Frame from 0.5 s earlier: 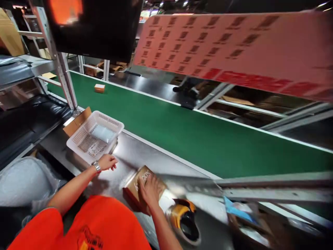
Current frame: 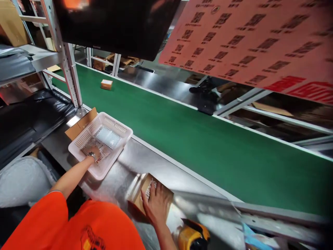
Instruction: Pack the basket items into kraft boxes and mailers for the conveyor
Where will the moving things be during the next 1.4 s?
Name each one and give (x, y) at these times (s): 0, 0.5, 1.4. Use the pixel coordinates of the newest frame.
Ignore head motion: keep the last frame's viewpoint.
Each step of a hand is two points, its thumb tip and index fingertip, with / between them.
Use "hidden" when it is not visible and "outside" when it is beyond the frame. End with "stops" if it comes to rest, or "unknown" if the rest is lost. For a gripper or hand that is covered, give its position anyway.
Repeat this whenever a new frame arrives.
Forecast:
small kraft box with printed logo: (149, 197) (150, 195) (157, 204)
white shipping label: (102, 151) (105, 146) (163, 232)
left hand: (106, 152)/(103, 148) (102, 151)/(101, 152) (164, 238)/(155, 234)
right hand: (144, 191)/(152, 183) (150, 185)/(150, 177) outside/(159, 241)

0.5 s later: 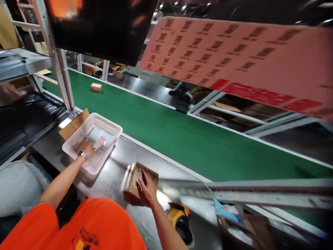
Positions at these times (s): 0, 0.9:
small kraft box with printed logo: (140, 185) (147, 189)
white shipping label: (99, 143) (152, 210)
left hand: (96, 148)/(95, 149) (153, 217)/(146, 215)
right hand: (140, 175)/(140, 169) (158, 226)/(150, 220)

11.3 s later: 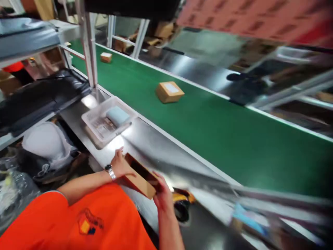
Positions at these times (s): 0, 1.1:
yellow tape dispenser: (182, 203) (205, 210)
long kraft box: (139, 176) (149, 180)
left hand: (140, 176)/(128, 152) (143, 159)/(144, 155)
right hand: (154, 171)/(151, 170) (207, 215)/(213, 209)

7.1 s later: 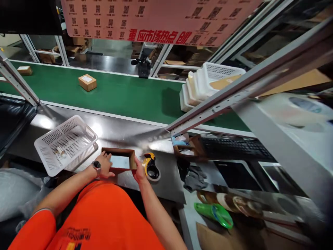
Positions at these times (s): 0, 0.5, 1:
light blue packet: (120, 162) (117, 158) (114, 158)
left hand: (116, 175)/(114, 167) (75, 142)/(74, 139) unknown
right hand: (134, 155)/(130, 155) (134, 155)/(131, 156) (124, 160)/(124, 153)

